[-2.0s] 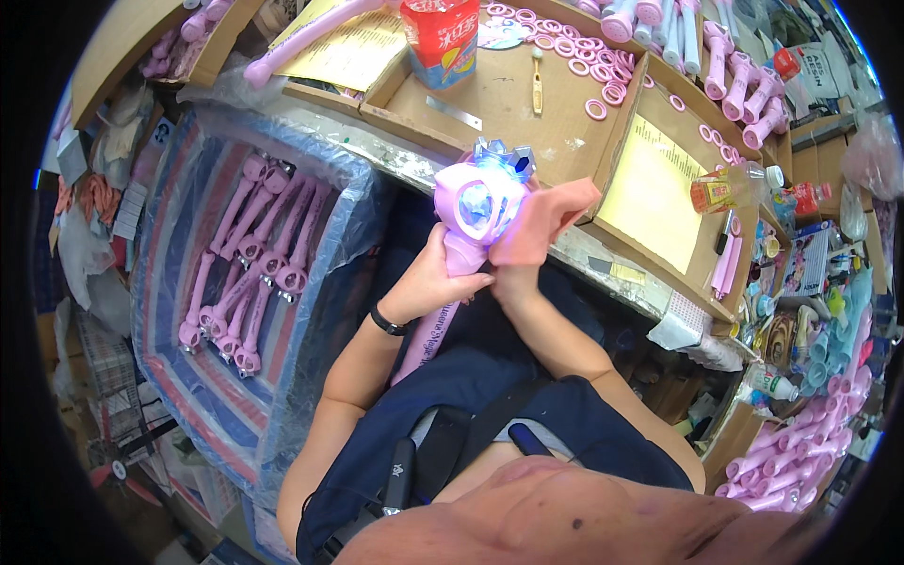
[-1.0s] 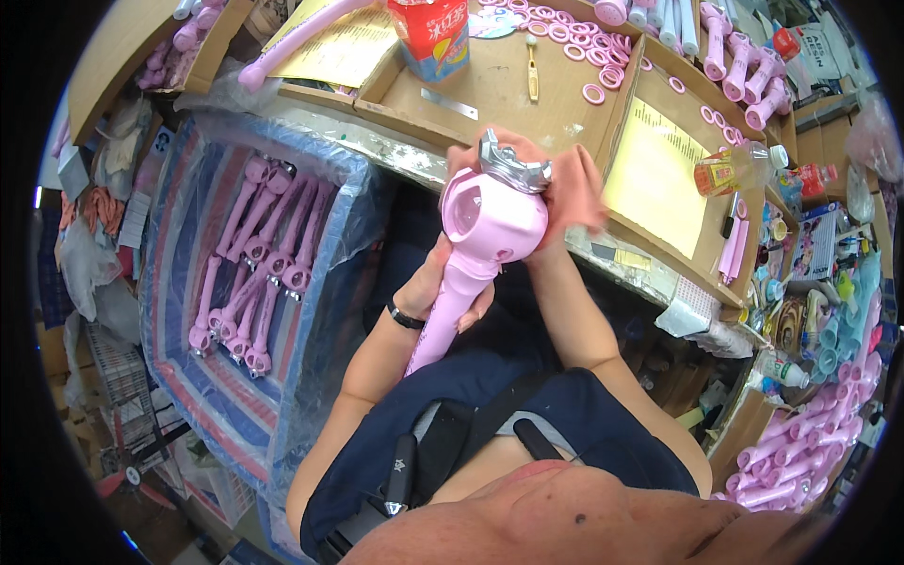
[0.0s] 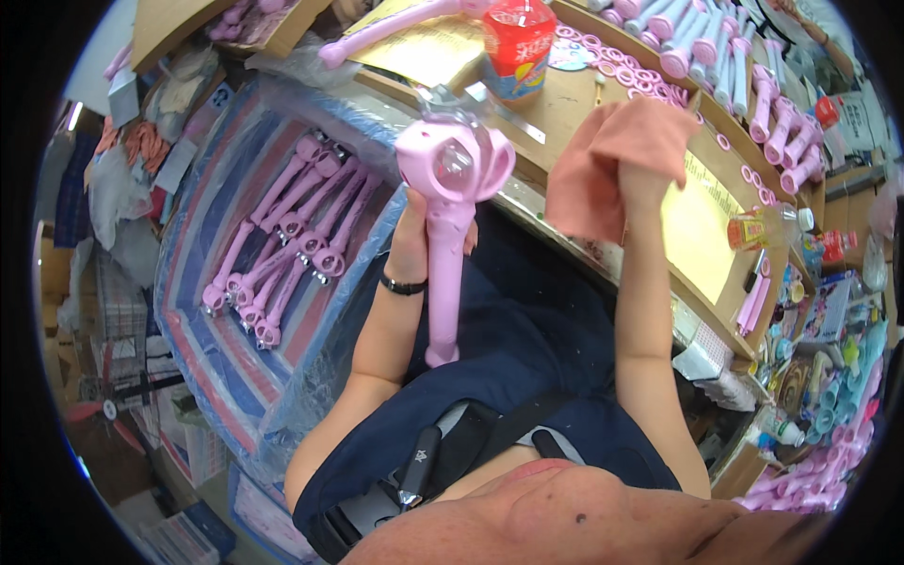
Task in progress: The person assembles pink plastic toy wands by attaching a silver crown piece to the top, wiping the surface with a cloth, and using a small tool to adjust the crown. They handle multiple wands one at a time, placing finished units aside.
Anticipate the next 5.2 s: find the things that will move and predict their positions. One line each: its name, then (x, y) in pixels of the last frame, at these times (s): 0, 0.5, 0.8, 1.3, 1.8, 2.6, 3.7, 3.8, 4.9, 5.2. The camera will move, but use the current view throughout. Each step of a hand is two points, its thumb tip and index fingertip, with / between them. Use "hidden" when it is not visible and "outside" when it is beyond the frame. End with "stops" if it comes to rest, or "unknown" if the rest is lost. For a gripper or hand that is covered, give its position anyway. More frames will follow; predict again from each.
pink toy wand with silver crown: (449, 229) (488, 211) (492, 222) (522, 208) (501, 224) (453, 245) (462, 252) stops
salmon wiping cloth: (616, 162) (582, 138) stops
left hand: (401, 190)/(470, 185) (429, 163)/(437, 138) (456, 167)/(432, 145) (430, 167)/(423, 144) (464, 172)/(435, 144) (377, 224)/(432, 192) (406, 231)/(438, 198) (405, 231)/(438, 199) (410, 230)/(441, 204) (414, 228)/(444, 203)
right hand: (609, 129)/(612, 126) (496, 303)/(500, 261) (508, 312)/(506, 281) (519, 288)/(528, 241) (507, 297)/(526, 245) (680, 167)/(697, 160) (678, 165)/(693, 153) (680, 165)/(694, 153) (687, 165)/(687, 154) (688, 167)/(685, 155)

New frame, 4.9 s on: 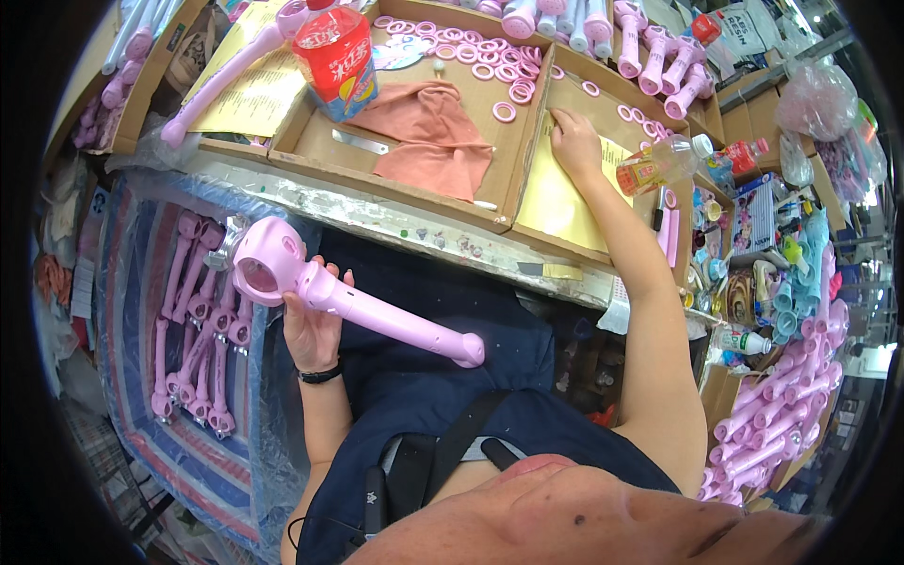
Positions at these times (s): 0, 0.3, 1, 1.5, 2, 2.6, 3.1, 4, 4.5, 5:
pink toy wand with silver crown: (342, 299) (343, 298) (344, 297) (346, 297) (347, 297) (347, 295) (347, 295) (349, 294) (345, 294) (327, 268)
clear printed label sticker: hidden hidden hidden hidden hidden hidden hidden (563, 123) (562, 112) (580, 185)
right hand: (556, 124)/(554, 112) (558, 125)/(552, 114) (561, 123)/(557, 112) (559, 126)/(555, 117) (558, 129)/(553, 118) (564, 125)/(567, 102) (561, 124)/(563, 120) (550, 105)/(551, 114) (557, 91)/(557, 101) (609, 188)/(609, 178)

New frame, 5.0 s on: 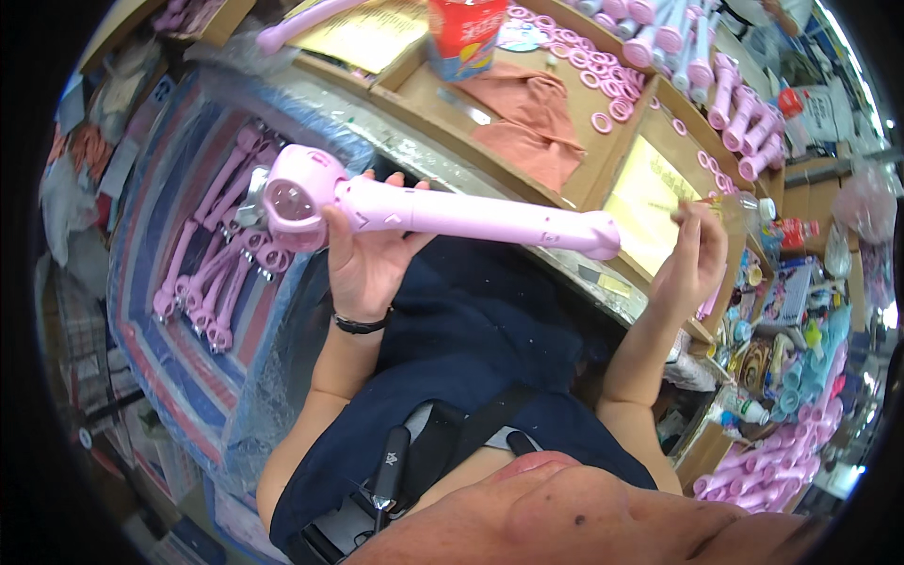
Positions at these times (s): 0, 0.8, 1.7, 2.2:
pink toy wand with silver crown: (410, 210) (397, 231) (399, 233) (407, 265)
clear printed label sticker: (664, 209) (505, 212) (502, 209) (506, 219)
left hand: (322, 209)/(369, 173) (363, 247)/(368, 203) (368, 261)/(362, 204) (411, 323)/(359, 240)
right hand: (689, 219)/(691, 211) (542, 220)/(541, 214) (536, 219)/(536, 214) (517, 214)/(551, 200)

